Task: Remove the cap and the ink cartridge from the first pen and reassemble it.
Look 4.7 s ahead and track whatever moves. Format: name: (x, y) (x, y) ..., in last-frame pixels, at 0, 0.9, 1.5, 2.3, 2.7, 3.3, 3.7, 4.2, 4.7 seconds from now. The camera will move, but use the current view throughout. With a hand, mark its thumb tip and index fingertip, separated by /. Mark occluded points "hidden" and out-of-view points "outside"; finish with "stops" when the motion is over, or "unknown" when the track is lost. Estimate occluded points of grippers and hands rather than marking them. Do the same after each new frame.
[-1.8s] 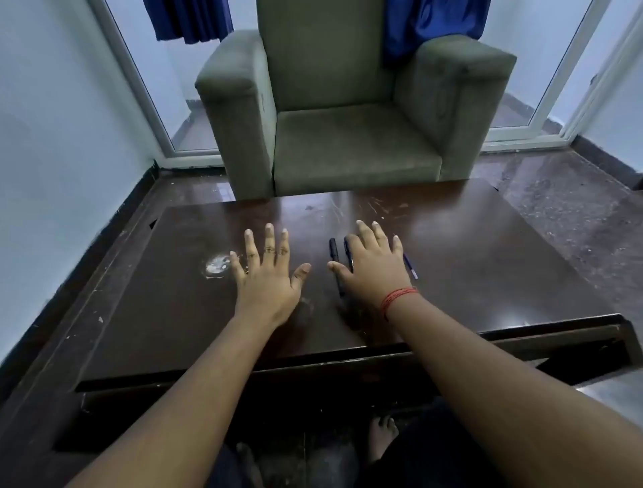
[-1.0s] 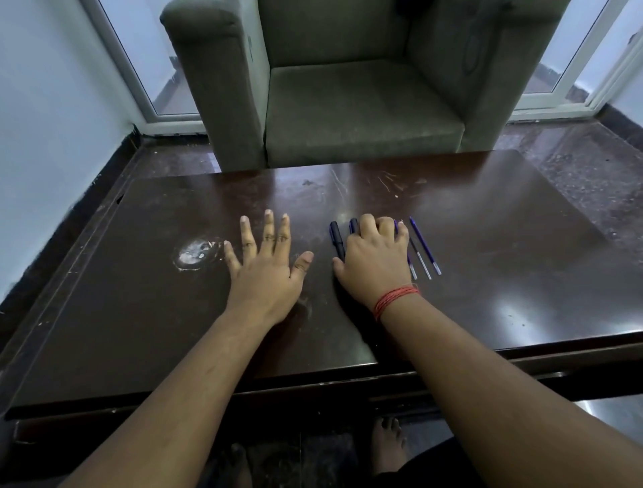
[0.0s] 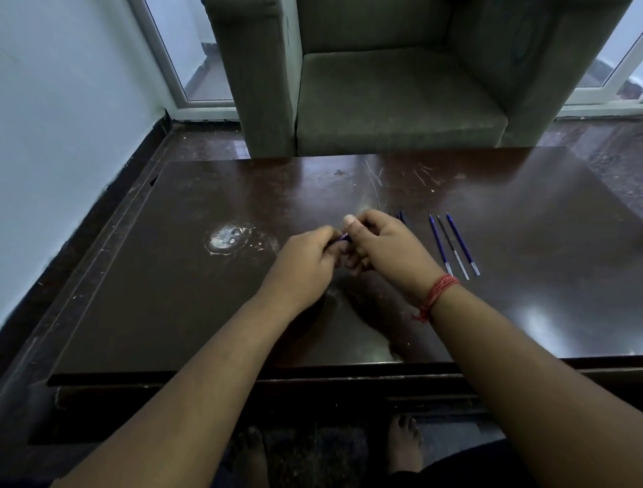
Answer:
dark pen barrel: (333, 242) (325, 249) (292, 221) (332, 244) (332, 239) (326, 242) stops
dark blue pen cap: (331, 227) (377, 225) (323, 256) (323, 264) stops
pen grip section with blue tip: hidden hidden (301, 207) (347, 241) (342, 239) (339, 238) (345, 234) (343, 232) (336, 235)
left hand: (342, 242)/(342, 249) (349, 236)/(322, 263) (292, 221)/(296, 236) (332, 246)/(331, 248) (329, 240)/(327, 250) (325, 238)/(325, 250) stops
right hand: (345, 220)/(346, 235) (361, 229)/(356, 231) (322, 255)/(330, 250) (350, 221)/(352, 241) (343, 226)/(345, 241) (346, 235)/(343, 234) (344, 239)/(343, 234) (345, 240)/(343, 223) (341, 226)/(342, 229)

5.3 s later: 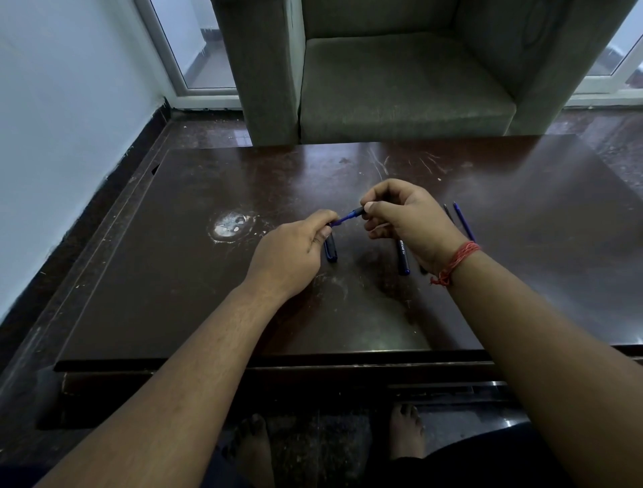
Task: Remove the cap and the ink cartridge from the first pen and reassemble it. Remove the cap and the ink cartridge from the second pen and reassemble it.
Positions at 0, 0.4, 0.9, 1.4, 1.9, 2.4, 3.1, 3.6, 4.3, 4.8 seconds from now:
dark pen barrel: (330, 224) (305, 213) (305, 214) (307, 214) (326, 219) (329, 220) hidden hidden (305, 215) (309, 218)
pen grip section with blue tip: (361, 211) (367, 210) (338, 238) (338, 238) (346, 246) stops
blue ink cartridge: (344, 218) (322, 199) (322, 200) (324, 202) (344, 204) (366, 196) (305, 255) (303, 248) (310, 272) (310, 272)
left hand: (327, 223)/(338, 214) (304, 210)/(313, 208) (304, 211)/(313, 209) (306, 213)/(315, 211) (324, 217)/(333, 212) (325, 218)/(335, 216) (265, 197)/(278, 198) (264, 198)/(276, 199) (307, 213)/(309, 224) (312, 217)/(312, 226)
right hand: (370, 206)/(364, 205) (371, 216)/(379, 217) (344, 235)/(349, 232) (344, 230)/(355, 230) (344, 208)/(342, 218) (372, 187)/(368, 194) (305, 224)/(308, 213) (301, 216)/(308, 209) (449, 222)/(459, 226) (450, 222)/(458, 229)

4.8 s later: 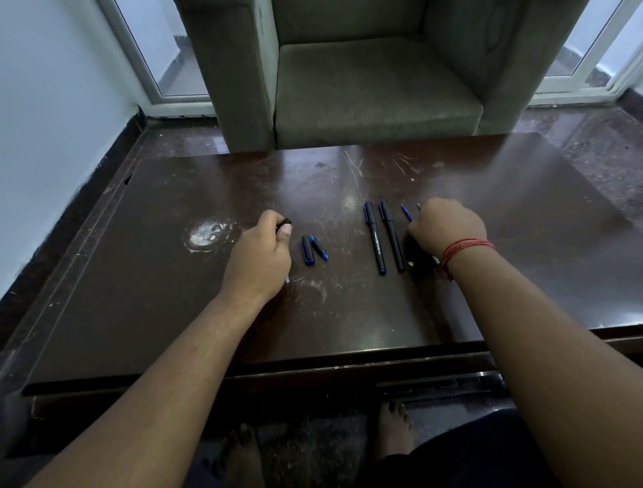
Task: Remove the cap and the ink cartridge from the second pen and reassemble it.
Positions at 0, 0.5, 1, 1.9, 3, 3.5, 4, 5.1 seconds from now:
dark pen barrel: (283, 223) (284, 225) (310, 232) (312, 231) (283, 218) (283, 220) (301, 231) (308, 234)
pen grip section with blue tip: (318, 248) (318, 248) (318, 248) (318, 248) (328, 223) (332, 208) (350, 195) (322, 222)
blue ink cartridge: (411, 220) (406, 203) (366, 192) (327, 218) (293, 203) (294, 205) (315, 219) hidden
left hand: (286, 222)/(287, 231) (287, 223)/(289, 232) (311, 234)/(313, 243) (316, 234)/(316, 240) (286, 219)/(289, 227) (286, 220)/(289, 230) (302, 233)/(301, 243) (309, 238)/(309, 243)
right hand: (422, 221)/(430, 227) (407, 194)/(413, 201) (366, 185)/(368, 183) (327, 205)/(327, 205) (337, 225)/(347, 229) (348, 210)/(342, 208) (372, 182)/(360, 185) (338, 212)/(330, 210)

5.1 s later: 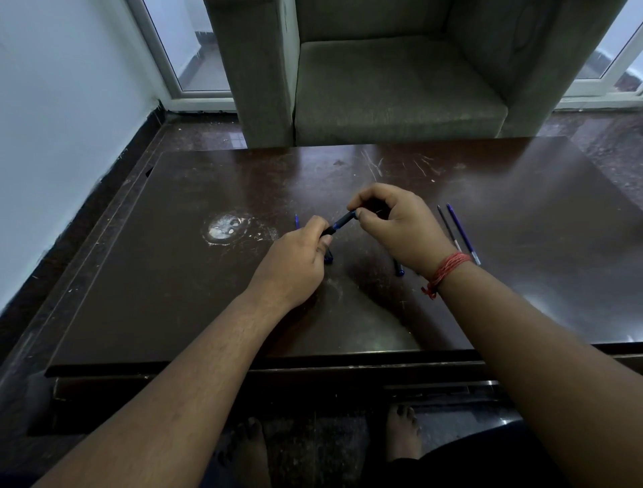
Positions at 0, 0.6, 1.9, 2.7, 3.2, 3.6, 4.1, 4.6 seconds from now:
dark pen barrel: (328, 231) (330, 234) (329, 233) (326, 232) (327, 230) (323, 230) (301, 217) (291, 218)
dark blue pen cap: (329, 257) (329, 257) (329, 257) (329, 257) (329, 257) (329, 257) (329, 257) (329, 239)
pen grip section with blue tip: (345, 219) (344, 228) (346, 223) (347, 219) (347, 216) (343, 216) (319, 201) (308, 200)
left hand: (328, 235)/(328, 240) (332, 238)/(331, 242) (333, 236)/(330, 242) (331, 234)/(329, 240) (331, 232)/(328, 240) (327, 231)/(324, 237) (306, 218)/(302, 225) (296, 217)/(293, 225)
right hand: (359, 210)/(352, 208) (348, 217)/(356, 217) (346, 214)/(353, 220) (341, 217)/(347, 220) (339, 216)/(353, 221) (335, 211)/(354, 220) (325, 224)/(335, 229) (338, 241)/(348, 238)

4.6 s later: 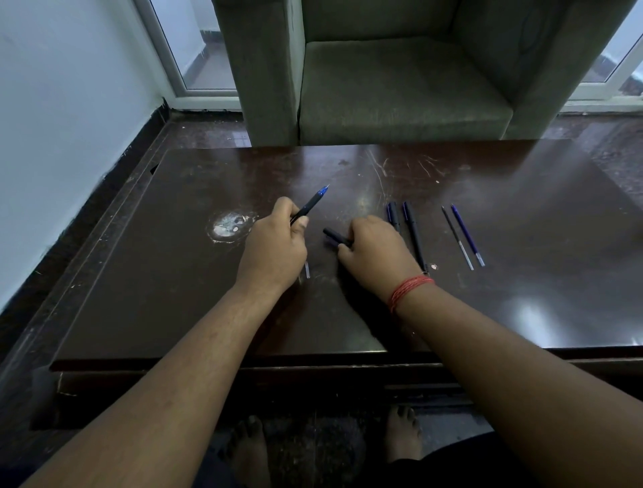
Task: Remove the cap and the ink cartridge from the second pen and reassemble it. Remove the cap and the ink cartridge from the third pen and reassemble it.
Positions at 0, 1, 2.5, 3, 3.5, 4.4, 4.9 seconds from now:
dark pen barrel: (296, 216) (322, 233) (325, 229) (266, 223) (275, 237) hidden hidden
dark blue pen cap: (337, 237) (366, 207) (341, 212) (274, 209) (278, 223) (279, 219) (280, 217)
pen grip section with blue tip: (314, 199) (343, 221) hidden hidden hidden hidden hidden
dark pen with white lettering: (393, 216) (393, 216) (393, 216) (393, 216) (393, 216) (391, 215) (374, 223)
dark pen cap with blue clip: (392, 212) hidden hidden hidden hidden (390, 211) (369, 214)
left hand: (302, 215)/(298, 224) (329, 235)/(325, 239) (332, 228)/(327, 238) (269, 218)/(263, 230) (281, 231)/(269, 230) (305, 224)/(296, 228) (322, 230)/(317, 235)
right hand: (342, 240)/(353, 238) (384, 199)/(376, 193) (350, 207)/(346, 189) (382, 197)/(379, 182) (393, 196)/(388, 188) (385, 223)/(395, 216) (376, 228)/(389, 218)

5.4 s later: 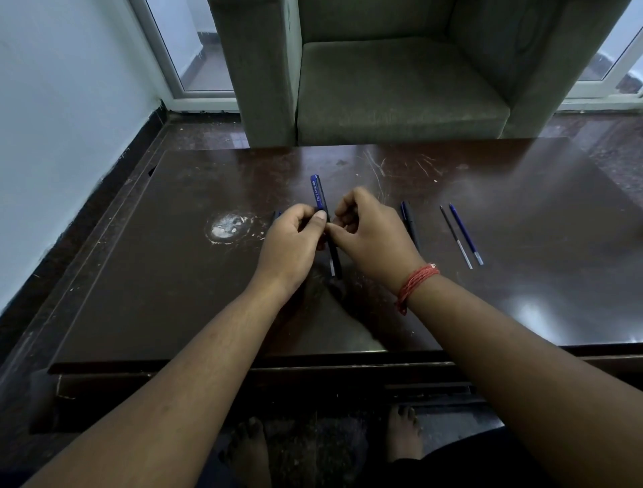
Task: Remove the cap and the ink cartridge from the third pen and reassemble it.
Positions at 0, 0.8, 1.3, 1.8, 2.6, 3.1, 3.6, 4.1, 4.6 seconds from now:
dark pen with white lettering: (327, 227) (267, 195) (273, 201) (300, 222) (323, 239) (316, 215) (322, 219) (338, 235) (342, 228)
dark pen cap with blue clip: (318, 190) (270, 169) (286, 177) (324, 207) (344, 220) (355, 228) (357, 234) (360, 241) (362, 248)
left hand: (320, 212)/(331, 220) (264, 189)/(266, 195) (275, 196)/(274, 201) (308, 219)/(302, 219) (343, 228)/(326, 248) (313, 217)/(312, 235) (317, 219)/(315, 237) (335, 238)/(331, 239) (338, 229)/(336, 244)
right hand: (326, 225)/(337, 213) (298, 263)/(309, 254) (295, 262)/(298, 241) (352, 187)/(346, 201) (345, 214)/(346, 231) (355, 224)/(369, 224) (358, 218)/(371, 231) (341, 210)/(346, 230) (346, 218)/(346, 224)

